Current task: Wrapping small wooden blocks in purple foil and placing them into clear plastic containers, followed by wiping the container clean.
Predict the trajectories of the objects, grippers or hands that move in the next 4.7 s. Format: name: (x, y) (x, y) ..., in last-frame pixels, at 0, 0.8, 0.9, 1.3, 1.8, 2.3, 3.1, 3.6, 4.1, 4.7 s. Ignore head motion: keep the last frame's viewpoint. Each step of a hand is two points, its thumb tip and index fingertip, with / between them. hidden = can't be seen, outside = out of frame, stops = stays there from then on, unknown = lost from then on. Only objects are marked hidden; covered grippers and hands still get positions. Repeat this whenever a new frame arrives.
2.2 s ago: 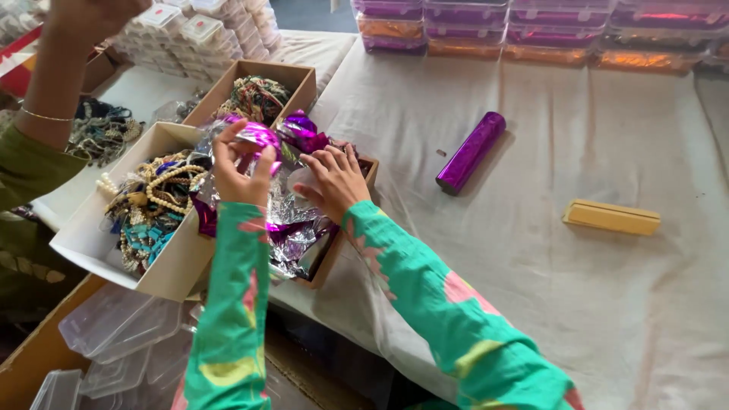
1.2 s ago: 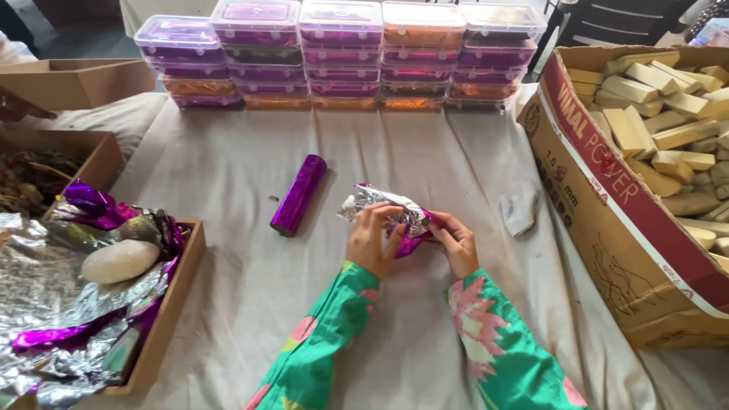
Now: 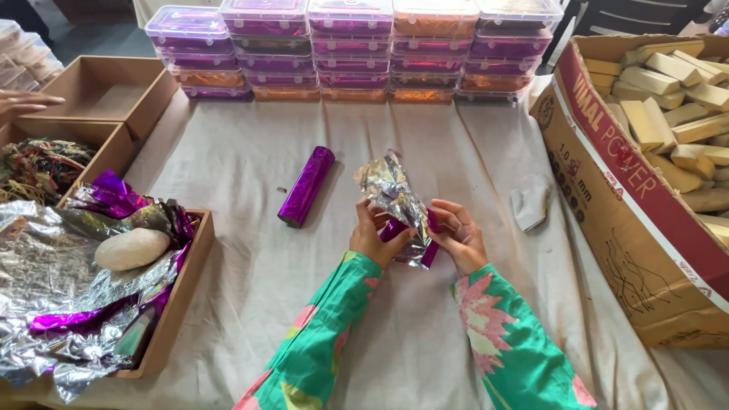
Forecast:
purple and silver foil sheet: (396, 207) (417, 192) (416, 193) (411, 193) (429, 205) (399, 199) (379, 186) (375, 186) (404, 198) (415, 194)
small stack of wooden blocks: (427, 219) (427, 219) (427, 219) (427, 219) (427, 219) (427, 219) (422, 221) (421, 223) (469, 185) (432, 221)
left hand: (413, 231)/(374, 199) (372, 204)/(353, 193) (386, 205)/(372, 191) (428, 240)/(440, 213) (417, 246)/(422, 246) (395, 218)/(393, 219) (385, 220)/(380, 211) (382, 216)/(374, 212) (417, 248)/(411, 231) (396, 228)/(393, 224)
right hand: (431, 233)/(434, 203) (469, 210)/(474, 201) (468, 212)/(470, 199) (452, 220)/(456, 195) (476, 209)/(472, 204) (511, 202)/(517, 189) (432, 232)/(435, 208) (431, 237)/(432, 211) (470, 205)/(485, 183) (443, 232)/(447, 207)

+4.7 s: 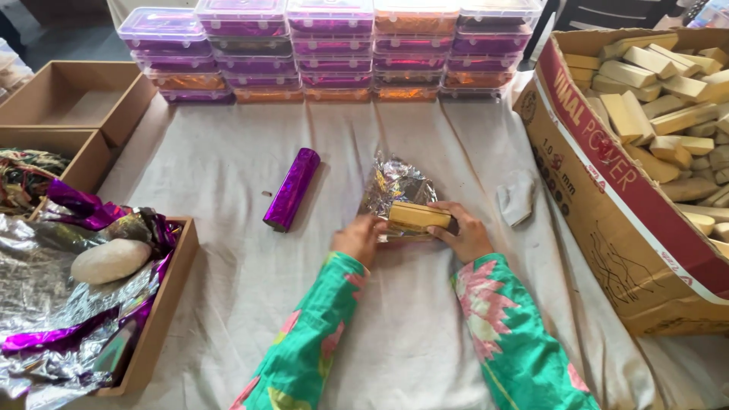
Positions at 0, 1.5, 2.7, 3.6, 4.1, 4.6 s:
small stack of wooden blocks: (419, 218) (413, 230) (409, 226) (405, 224) (408, 227) (409, 231)
left hand: (383, 226)/(381, 223) (390, 238)/(386, 213) (391, 235)/(381, 208) (393, 241)/(395, 212) stops
right hand: (430, 228)/(433, 204) (426, 241)/(424, 214) (425, 231)/(425, 209) (437, 168)/(442, 143) (425, 236)/(433, 202) (427, 246)/(425, 213)

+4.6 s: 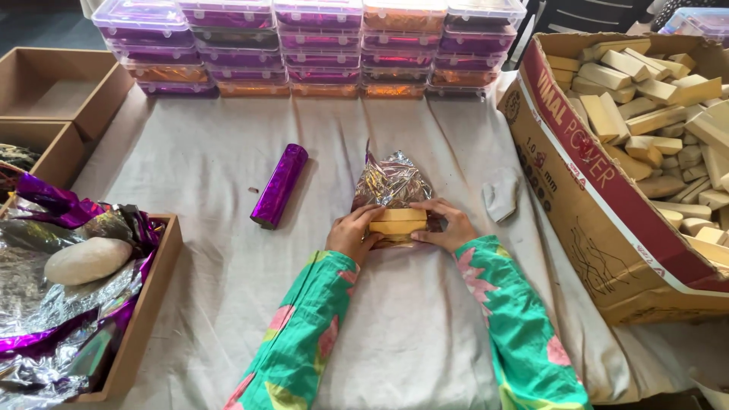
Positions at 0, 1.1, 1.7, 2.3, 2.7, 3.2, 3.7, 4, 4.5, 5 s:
purple and silver foil sheet: (394, 189) (393, 198) (393, 201) (395, 202) (392, 202) (395, 206) (386, 208) (383, 206) (384, 210) (396, 204)
left hand: (380, 236)/(383, 207) (388, 229)/(383, 225) (388, 223)/(375, 205) (390, 242)/(393, 220) (392, 235)/(390, 214) (396, 237)/(388, 208) (359, 216)/(355, 206) (398, 233)/(393, 217) stops
right hand: (414, 238)/(412, 205) (413, 237)/(411, 205) (415, 227)/(412, 214) (414, 226)/(411, 215) (405, 240)/(403, 208) (410, 237)/(412, 210) (410, 240)/(412, 213) (411, 240)/(413, 212) (426, 202)/(419, 190) (434, 197)/(445, 188)

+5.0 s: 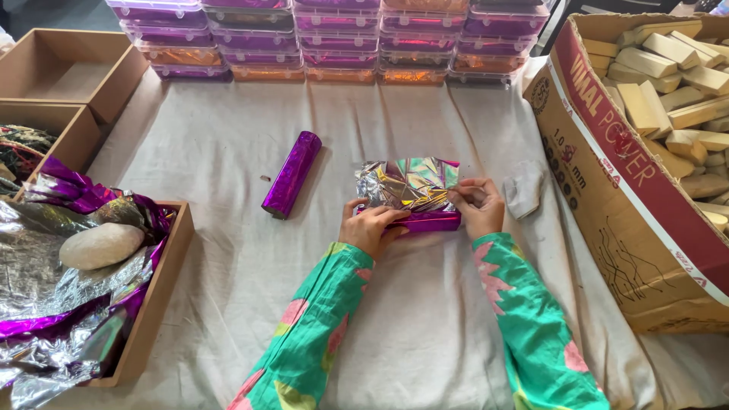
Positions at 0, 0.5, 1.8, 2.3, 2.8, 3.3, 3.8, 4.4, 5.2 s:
purple and silver foil sheet: (410, 198) (398, 201) (402, 206) (403, 209) (405, 206) (407, 213) (409, 220) (401, 213) (413, 208)
left hand: (407, 230)/(405, 214) (402, 222)/(398, 201) (368, 198)/(346, 177) (375, 203)/(364, 195) (382, 209)/(370, 179) (387, 208)/(380, 185) (396, 240)/(391, 213) (373, 202)/(373, 197) (373, 205)/(372, 199)
right hand: (450, 192)/(462, 183) (417, 234)/(418, 198) (418, 233)/(423, 202) (419, 234)/(423, 202) (419, 233)/(424, 202) (432, 212)/(430, 189) (435, 214)/(429, 207) (436, 220)/(433, 207) (449, 206)/(447, 200)

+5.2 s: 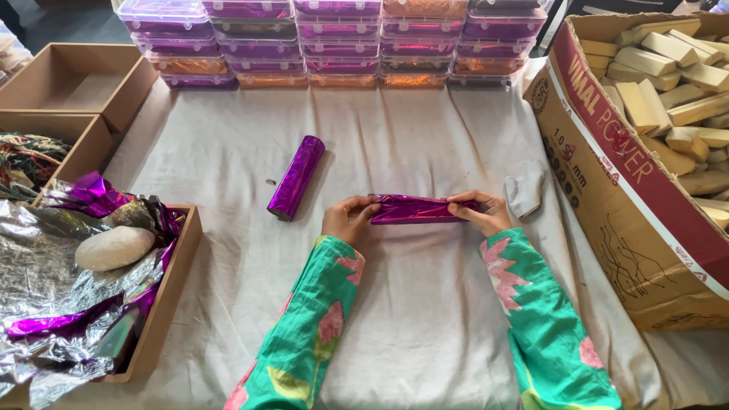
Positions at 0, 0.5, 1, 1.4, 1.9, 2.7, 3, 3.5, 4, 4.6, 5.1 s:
purple and silver foil sheet: (417, 210) (418, 214) (420, 218) (417, 222) (415, 225) (430, 201) (428, 200) (410, 218) (413, 210) (412, 214) (413, 204)
left hand: (377, 207)/(376, 201) (396, 206)/(364, 169) (402, 224)/(389, 212) (397, 218)/(390, 207) (392, 224)/(384, 208) (391, 219)/(385, 205) (379, 213)/(374, 206) (400, 226)/(413, 192) (406, 231)/(403, 197) (403, 230)/(409, 200) (405, 227)/(397, 193)
right hand: (452, 207)/(451, 201) (451, 213)/(448, 203) (449, 207)/(443, 200) (447, 209)/(443, 204) (444, 207)/(441, 201) (467, 193)/(462, 188) (467, 192)/(461, 188) (441, 203)/(437, 199) (470, 188)/(471, 180) (473, 191)/(482, 174) (483, 184)/(478, 180)

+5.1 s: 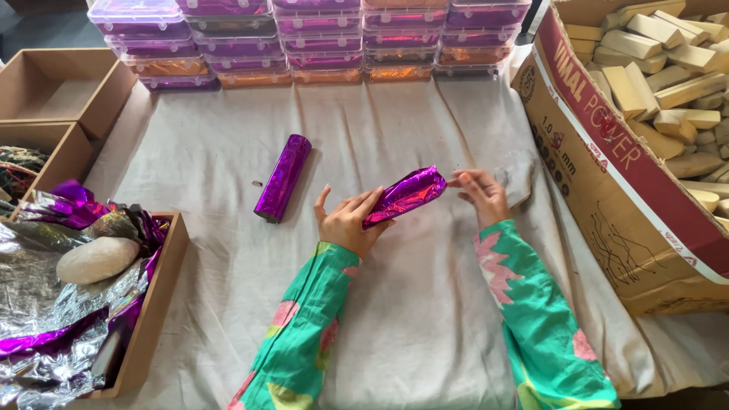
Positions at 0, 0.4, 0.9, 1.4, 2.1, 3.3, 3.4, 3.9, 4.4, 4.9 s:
purple and silver foil sheet: (400, 198) (397, 202) (393, 202) (392, 202) (322, 184) (311, 170) (311, 169) (313, 169) (306, 189) (306, 189)
left hand: (392, 222)/(383, 188) (391, 227)/(381, 192) (381, 208)/(394, 189) (377, 207)/(388, 187) (326, 203)/(304, 184) (305, 178)/(288, 168) (306, 177)/(289, 167) (334, 193)/(308, 166) (432, 251)/(436, 214) (446, 268)/(438, 227)
right hand: (469, 175)/(464, 171) (466, 178)/(456, 182) (463, 180)/(458, 183) (472, 173)/(466, 169) (452, 185)/(449, 184) (450, 186)/(449, 185) (449, 187)/(448, 186) (447, 189)/(447, 187) (447, 191)/(449, 187) outside

